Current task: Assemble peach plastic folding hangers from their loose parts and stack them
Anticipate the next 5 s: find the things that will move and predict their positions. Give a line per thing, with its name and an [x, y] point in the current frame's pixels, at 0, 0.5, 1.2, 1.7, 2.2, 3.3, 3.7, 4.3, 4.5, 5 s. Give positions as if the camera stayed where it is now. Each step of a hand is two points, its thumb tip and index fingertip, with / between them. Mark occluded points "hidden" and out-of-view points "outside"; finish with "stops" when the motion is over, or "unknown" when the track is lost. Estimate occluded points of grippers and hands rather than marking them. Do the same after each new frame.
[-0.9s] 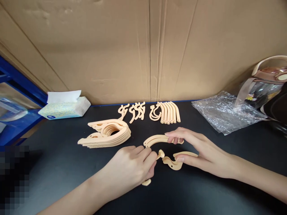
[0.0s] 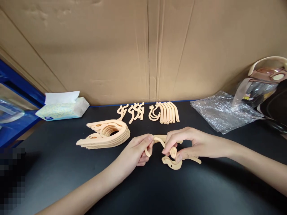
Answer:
peach plastic hanger hook: [161, 142] [171, 118] [170, 120] [173, 125] [168, 135] stops
long curved peach hanger arm: [164, 141] [163, 139] [163, 144] [169, 163] [144, 159] [149, 158] [149, 156] stops
left hand: [158, 133]/[149, 149] [150, 147]/[149, 146] [147, 144]/[145, 145] [147, 136]/[149, 141] [151, 142]/[157, 145] [155, 160]/[159, 156] [154, 160]/[161, 155] [153, 162]/[163, 154] [152, 161]/[163, 153] [145, 161]/[163, 150]
right hand: [176, 163]/[163, 154] [173, 138]/[170, 131] [172, 129]/[168, 129] [172, 135]/[167, 132] [166, 148]/[163, 147] [169, 145]/[161, 124] [169, 141]/[161, 123] [170, 142]/[163, 129] [170, 142]/[163, 129] [169, 142]/[161, 126]

